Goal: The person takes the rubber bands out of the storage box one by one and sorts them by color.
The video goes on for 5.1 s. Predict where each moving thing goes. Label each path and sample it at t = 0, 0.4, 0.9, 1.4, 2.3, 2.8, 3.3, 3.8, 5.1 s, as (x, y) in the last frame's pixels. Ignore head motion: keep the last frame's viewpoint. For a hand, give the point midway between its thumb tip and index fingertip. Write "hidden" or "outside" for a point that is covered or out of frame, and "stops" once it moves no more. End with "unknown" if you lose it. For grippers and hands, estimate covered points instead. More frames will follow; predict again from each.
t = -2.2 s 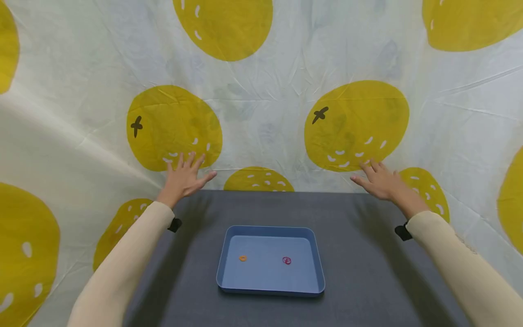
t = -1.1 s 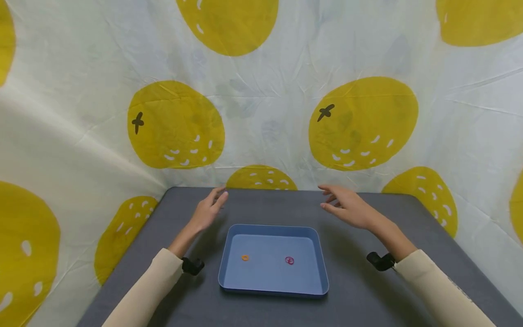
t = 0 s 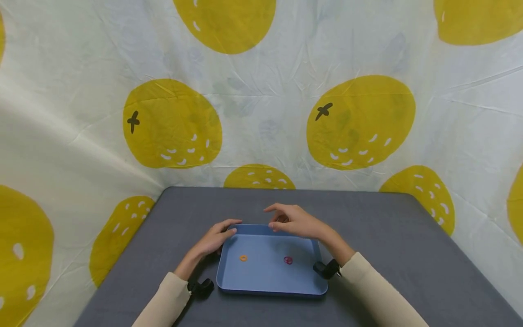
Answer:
right hand: (270, 221) (256, 237) (248, 254) (248, 257) (248, 253) stops

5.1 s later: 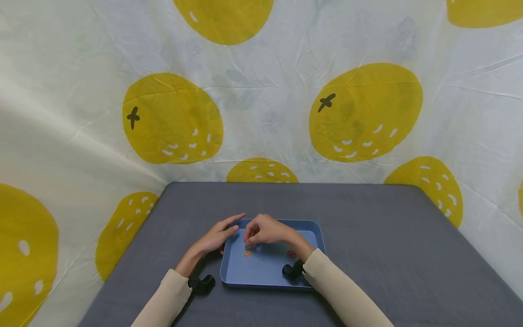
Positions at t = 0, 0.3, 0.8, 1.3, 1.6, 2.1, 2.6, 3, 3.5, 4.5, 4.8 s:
small orange rubber band: (247, 246) (251, 238) (282, 225) (313, 219) (329, 220) (340, 223) (344, 227) (345, 230) stops
right hand: (251, 245) (257, 238) (286, 223) (318, 218) (334, 218) (348, 221) (351, 226) (352, 230) (351, 231) (350, 231) (349, 227)

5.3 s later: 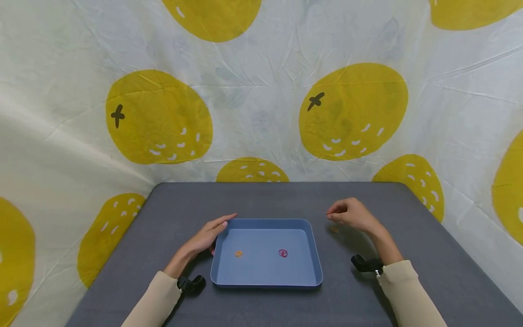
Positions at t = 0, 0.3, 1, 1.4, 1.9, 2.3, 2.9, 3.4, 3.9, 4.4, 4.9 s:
right hand: (334, 218) (331, 217) (316, 220) (307, 225) (296, 226) (285, 228) (266, 233) (248, 245) (240, 254) stops

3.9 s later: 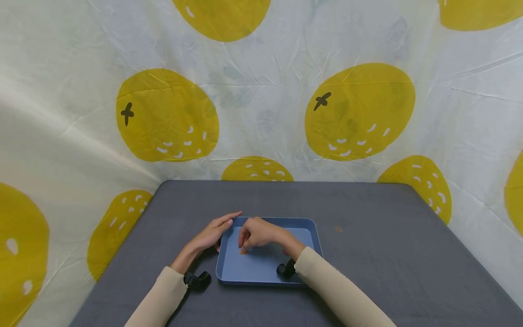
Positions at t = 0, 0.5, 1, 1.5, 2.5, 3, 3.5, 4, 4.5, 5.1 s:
small orange rubber band: hidden (243, 252) (243, 251) (244, 249) (243, 245) (249, 239) (264, 232) (278, 227) (295, 224) (312, 220)
right hand: (245, 252) (247, 253) (247, 250) (247, 249) (246, 244) (254, 237) (268, 231) (284, 227) (300, 223) (318, 219)

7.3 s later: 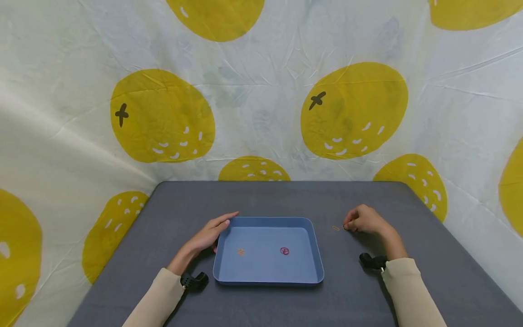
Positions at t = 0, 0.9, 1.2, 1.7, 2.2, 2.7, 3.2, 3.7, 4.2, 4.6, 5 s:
right hand: (351, 229) (352, 228) (351, 225) (346, 218) (339, 214) (329, 214) (316, 218) (301, 221) (287, 222) (278, 224) (266, 230)

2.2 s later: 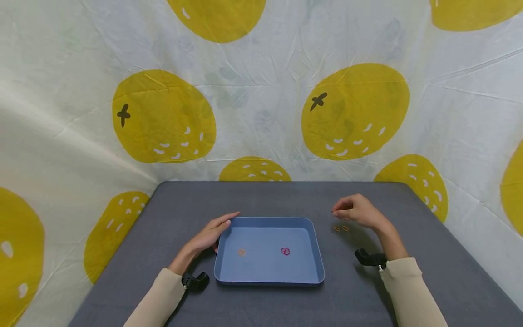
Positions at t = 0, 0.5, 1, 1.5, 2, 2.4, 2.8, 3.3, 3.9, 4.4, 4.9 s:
right hand: (340, 215) (330, 214) (316, 218) (302, 221) (288, 223) (279, 225) (267, 230) (253, 240) (245, 250) stops

